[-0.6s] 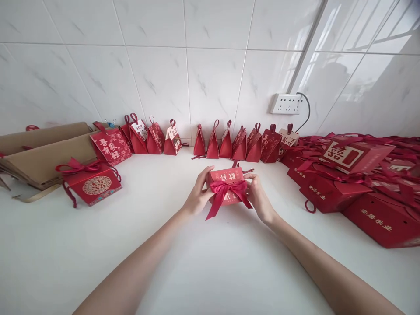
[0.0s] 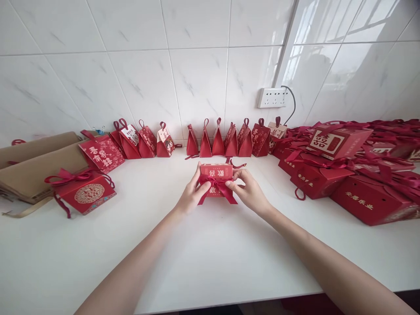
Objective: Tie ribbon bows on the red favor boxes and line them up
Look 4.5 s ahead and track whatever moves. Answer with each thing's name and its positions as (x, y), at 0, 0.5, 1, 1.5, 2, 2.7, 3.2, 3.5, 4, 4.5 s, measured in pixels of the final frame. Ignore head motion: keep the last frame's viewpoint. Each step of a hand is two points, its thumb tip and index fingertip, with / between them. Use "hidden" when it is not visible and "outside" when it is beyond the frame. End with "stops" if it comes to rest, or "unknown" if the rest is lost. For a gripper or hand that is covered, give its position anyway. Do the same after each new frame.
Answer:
red favor box with ribbon bow: (216, 181) (219, 180) (220, 180) (220, 183) (220, 184) (220, 185) (219, 190) (221, 189) (221, 186) (219, 186)
left hand: (207, 178)/(200, 162) (207, 183)/(204, 177) (204, 177)/(205, 179) (205, 179)/(201, 190) (205, 185)/(199, 196) (201, 178)/(198, 191) (211, 182)/(204, 184) (210, 186)/(206, 191) (212, 192)/(210, 198) (205, 182)/(201, 185)
right hand: (227, 181)/(234, 183) (229, 179)/(236, 184) (235, 172)/(241, 181) (237, 171)/(238, 177) (233, 178)/(235, 176) (234, 179)/(235, 181) (230, 189)/(229, 191) (232, 177)/(236, 177) (235, 177)/(237, 176) (234, 179)/(238, 180)

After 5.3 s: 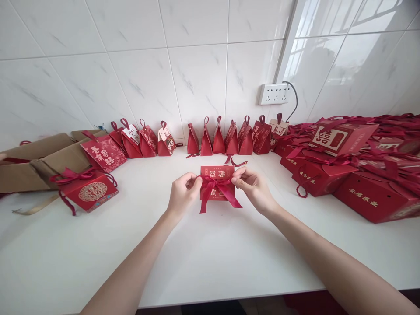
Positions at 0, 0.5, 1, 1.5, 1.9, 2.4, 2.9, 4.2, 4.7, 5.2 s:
left hand: (202, 178)/(196, 189) (203, 173)/(203, 177) (200, 174)/(197, 170) (203, 175)/(204, 172) (202, 174)/(199, 179) (203, 179)/(202, 181) (201, 179)/(196, 182) (220, 200)/(225, 204) (206, 184)/(203, 186) (210, 190)/(209, 195)
right hand: (232, 177)/(235, 179) (232, 177)/(235, 179) (233, 177)/(236, 179) (234, 176)/(237, 179) (234, 174)/(237, 177) (236, 173)/(240, 175) (233, 173)/(239, 174) (224, 202)/(224, 166) stops

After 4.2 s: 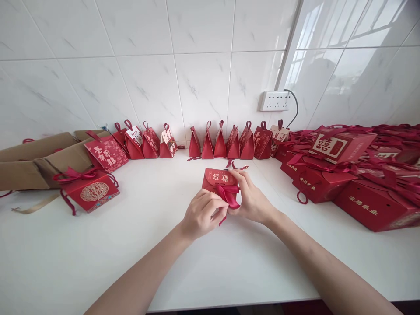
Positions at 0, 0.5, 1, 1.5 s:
left hand: (222, 204)/(227, 208) (209, 187)/(206, 189) (212, 193)/(211, 199) (206, 182)/(202, 174)

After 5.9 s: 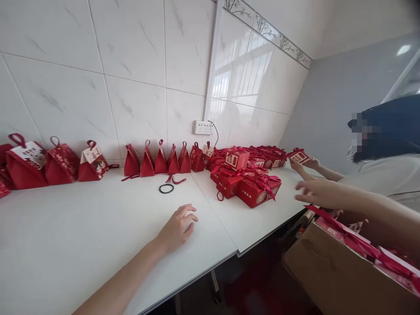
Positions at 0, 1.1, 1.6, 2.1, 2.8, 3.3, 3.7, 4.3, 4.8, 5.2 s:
red favor box with ribbon bow: (236, 159) (234, 161) (170, 192) (140, 209) (143, 210) (140, 211) (140, 210) (145, 205) (149, 201) (149, 201)
left hand: (191, 222)/(197, 223) (188, 226)/(194, 227) (141, 197)/(144, 195) unknown
right hand: (288, 192)/(292, 193) (229, 155)/(246, 146) (175, 203)/(179, 171) (153, 222)/(152, 191) (152, 223)/(148, 194) (160, 209)/(163, 204) (156, 208)/(161, 213) (160, 201)/(165, 208) (166, 190)/(170, 201) (166, 189)/(166, 201)

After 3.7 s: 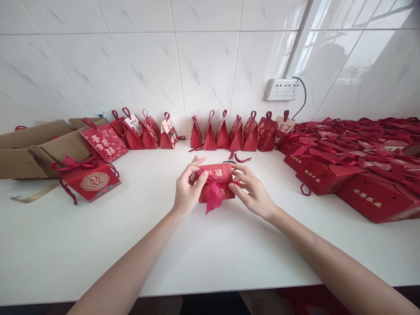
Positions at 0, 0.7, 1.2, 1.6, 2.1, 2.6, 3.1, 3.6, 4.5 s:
red favor box with ribbon bow: (216, 183) (220, 179) (224, 175) (224, 175) (224, 175) (220, 180) (224, 174) (223, 174) (220, 177)
left hand: (206, 171)/(204, 177) (208, 173)/(204, 179) (211, 173)/(204, 182) (211, 173)/(203, 182) (211, 173)/(205, 182) (216, 182)/(202, 177) (216, 184)/(215, 190) (198, 171)/(197, 175) (200, 172)/(197, 180)
right hand: (231, 184)/(235, 191) (234, 178)/(239, 186) (242, 166)/(244, 179) (242, 165)/(240, 178) (242, 167)/(236, 169) (224, 197)/(232, 159) (226, 190)/(237, 156) (224, 191)/(241, 156) (224, 197)/(239, 158)

